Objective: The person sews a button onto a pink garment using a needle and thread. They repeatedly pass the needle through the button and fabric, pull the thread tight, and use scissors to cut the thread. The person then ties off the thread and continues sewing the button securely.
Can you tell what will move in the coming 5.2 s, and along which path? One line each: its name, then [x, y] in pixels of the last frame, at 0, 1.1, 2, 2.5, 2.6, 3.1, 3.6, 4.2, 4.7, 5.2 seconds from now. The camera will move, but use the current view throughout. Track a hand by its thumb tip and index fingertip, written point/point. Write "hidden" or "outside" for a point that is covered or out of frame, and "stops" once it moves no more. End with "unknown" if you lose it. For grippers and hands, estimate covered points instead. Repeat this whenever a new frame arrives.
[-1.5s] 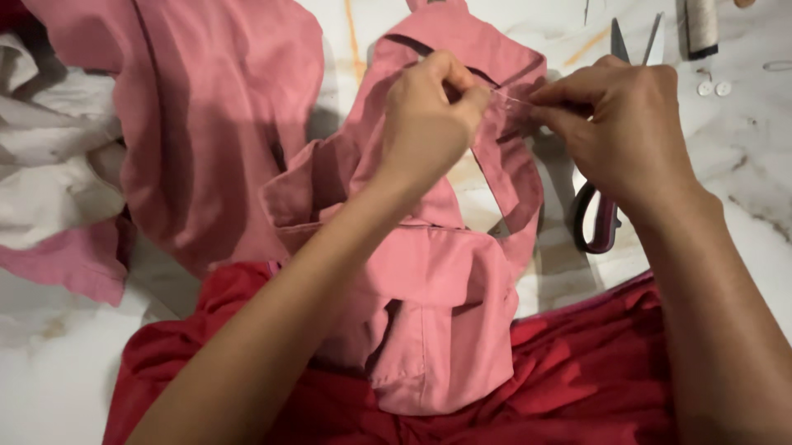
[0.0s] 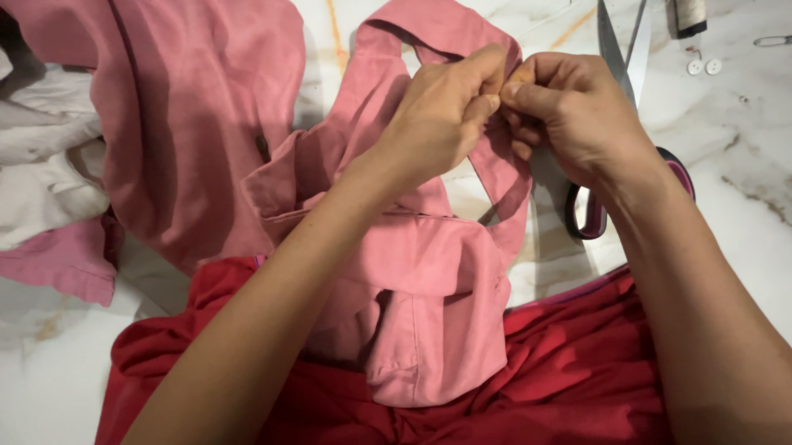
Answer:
white thread: [502, 96] [498, 72] [499, 79] [497, 81] [499, 81] [500, 83] [505, 79] [509, 66] [499, 75] [500, 77]
left hand: [493, 96]/[489, 90] [485, 61]/[477, 70] [490, 69]/[489, 75] [485, 83]/[480, 83] [478, 89]/[476, 88] [479, 87]/[483, 68] [486, 83]/[499, 69] [496, 69]/[510, 40] [486, 58]/[483, 56] [471, 31]/[468, 39]
right hand: [506, 82]/[514, 101] [513, 74]/[513, 53] [513, 72]/[505, 75] [512, 76]/[504, 77] [515, 75]/[509, 75] [515, 90]/[518, 84] [519, 80]/[524, 81] [532, 75]/[535, 76] [518, 83]/[522, 80] [520, 87]/[521, 88]

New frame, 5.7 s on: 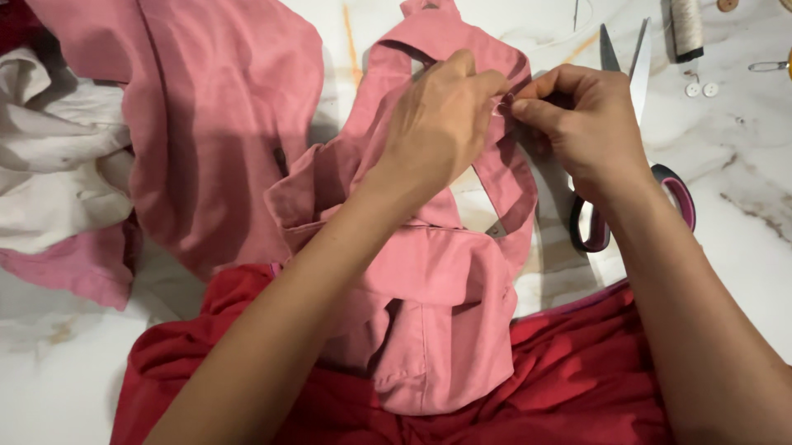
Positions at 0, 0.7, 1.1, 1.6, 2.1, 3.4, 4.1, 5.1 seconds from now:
scissors with black and pink handles: [629, 142] [629, 142] [629, 142] [629, 142] [629, 142] [655, 163] [601, 264] [653, 249]
white thread: [502, 104] [496, 101] [494, 117] [497, 96] [504, 91] [488, 98] [475, 102] [497, 99]
left hand: [487, 99]/[499, 87] [470, 99]/[471, 85] [472, 70]/[471, 75] [485, 88]/[484, 80] [486, 79]/[481, 47] [484, 98]/[476, 113] [467, 77]/[469, 96] [466, 104]/[483, 51]
right hand: [517, 103]/[520, 106] [516, 109]/[519, 109] [519, 120]/[524, 117] [515, 99]/[518, 102] [533, 80]/[527, 72] [629, 219]/[663, 145] [580, 234]/[542, 244] [596, 193]/[551, 205]

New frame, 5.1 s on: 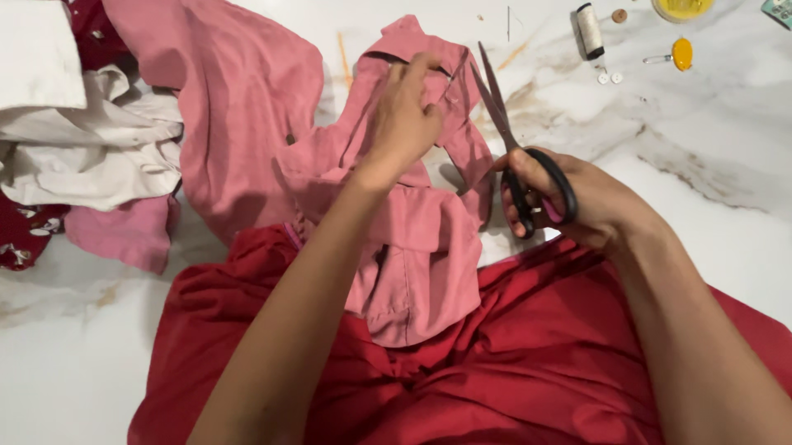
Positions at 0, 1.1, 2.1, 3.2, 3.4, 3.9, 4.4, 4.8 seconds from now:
scissors with black and pink handles: [511, 143] [499, 172] [607, 120] [634, 53] stops
sewing needle: [509, 23] [509, 23] [509, 23] [514, 31] [506, 44] [483, 85] [499, 79] [480, 88]
white thread: [450, 96] [439, 99] hidden hidden hidden [500, 83] [483, 75] [474, 92]
left hand: [428, 102]/[435, 60] [431, 91]/[425, 95] [469, 101]/[460, 102] [498, 38]/[490, 21] [518, 62]/[507, 36] [463, 102]/[461, 106] [471, 77]/[468, 77] [461, 91]/[454, 99]
right hand: [516, 151]/[494, 174] [505, 176]/[497, 202] [580, 149]/[583, 140] [551, 75]/[555, 19] [512, 79]/[507, 19] [520, 69]/[513, 70] [516, 92]/[509, 38] [495, 90]/[493, 95]

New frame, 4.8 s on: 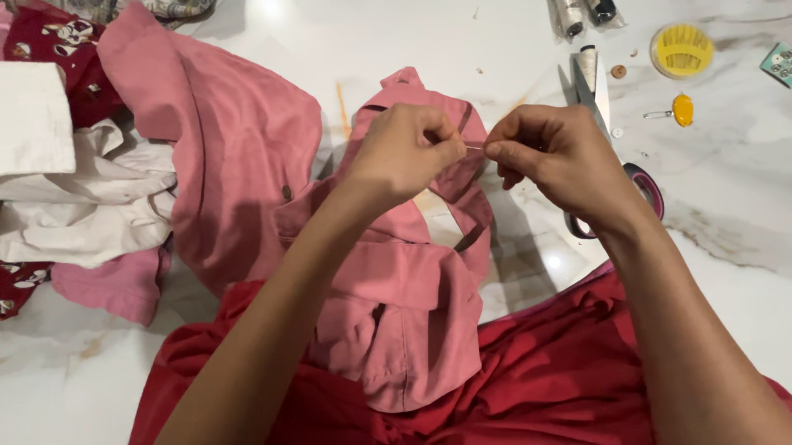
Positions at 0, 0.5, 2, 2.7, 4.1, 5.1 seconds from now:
sewing needle: [475, 148] [481, 128] [480, 155] [475, 141] [496, 140] [503, 121]
white thread: [470, 148] [466, 120] [477, 157] [479, 137] [497, 128] [505, 119]
left hand: [457, 147]/[450, 153] [443, 104]/[439, 104] [479, 128]/[477, 148] [473, 131]/[473, 146] [485, 135]/[486, 139] [489, 122]/[499, 125]
right hand: [490, 147]/[489, 151] [488, 136]/[488, 139] [496, 161]/[492, 155] [486, 142]/[488, 141] [509, 126]/[503, 134] [514, 126]/[508, 132]

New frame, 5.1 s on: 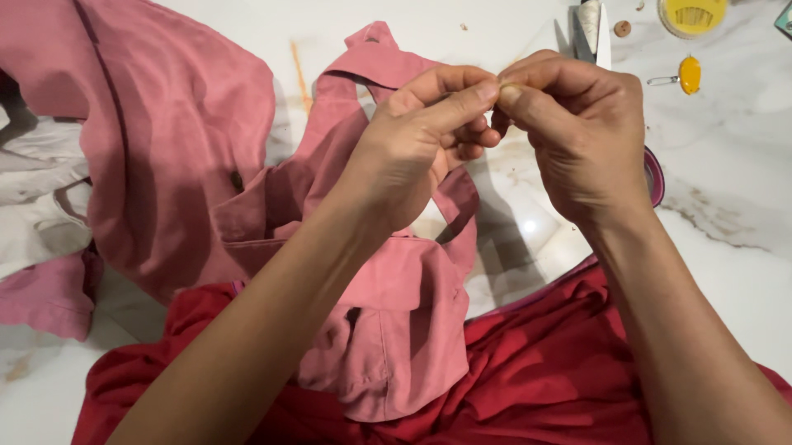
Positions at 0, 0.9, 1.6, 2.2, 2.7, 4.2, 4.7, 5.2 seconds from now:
sewing needle: [497, 87] [489, 105] [495, 105] [495, 111] [489, 111] [483, 107] [484, 107] [464, 147]
white thread: [499, 83] [490, 101] [500, 101] [501, 107] [495, 107] [492, 106] [489, 107] [467, 147]
left hand: [480, 87]/[490, 90] [476, 103]/[487, 116] [482, 103]/[493, 114] [487, 104]/[499, 117] [478, 104]/[490, 121] [484, 102]/[491, 115] [479, 106]/[484, 121] [460, 135]/[445, 167]
right hand: [509, 92]/[502, 99] [499, 110]/[498, 107] [514, 106]/[506, 97] [512, 113]/[506, 98] [503, 117]/[493, 112] [531, 102]/[510, 104] [516, 104]/[504, 105] [479, 159]/[475, 153]

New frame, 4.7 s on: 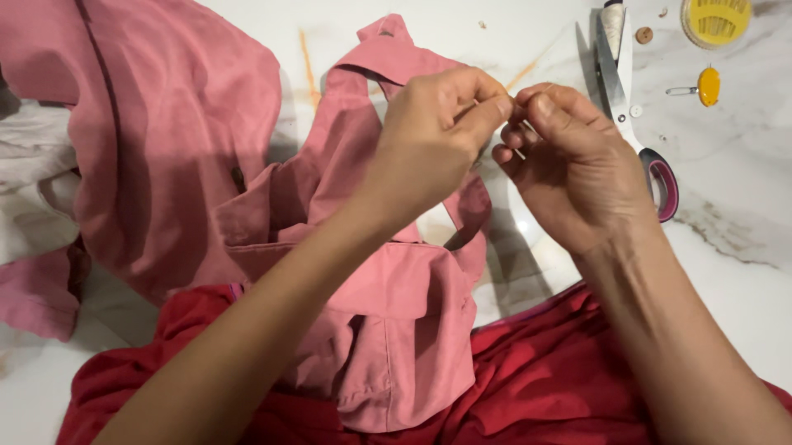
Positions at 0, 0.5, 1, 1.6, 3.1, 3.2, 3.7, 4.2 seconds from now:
sewing needle: [510, 101] [483, 143] [472, 153] [494, 140] [533, 94] [533, 94] [524, 106] [523, 100]
white thread: [515, 101] [486, 143] [486, 147] [496, 135] [535, 89] [534, 89] [518, 91] [532, 91]
left hand: [505, 100]/[508, 116] [479, 130]/[462, 163] [474, 143]/[470, 166] [489, 129]/[479, 150] [522, 97]/[526, 100] [523, 99]/[526, 99] [515, 95]/[511, 112] [507, 98]/[520, 110]
right hand: [544, 100]/[530, 100] [499, 156]/[496, 149] [503, 152]/[503, 149] [507, 139]/[507, 139] [550, 97]/[534, 109] [551, 97]/[535, 109] [544, 118]/[517, 100] [543, 99]/[533, 83]

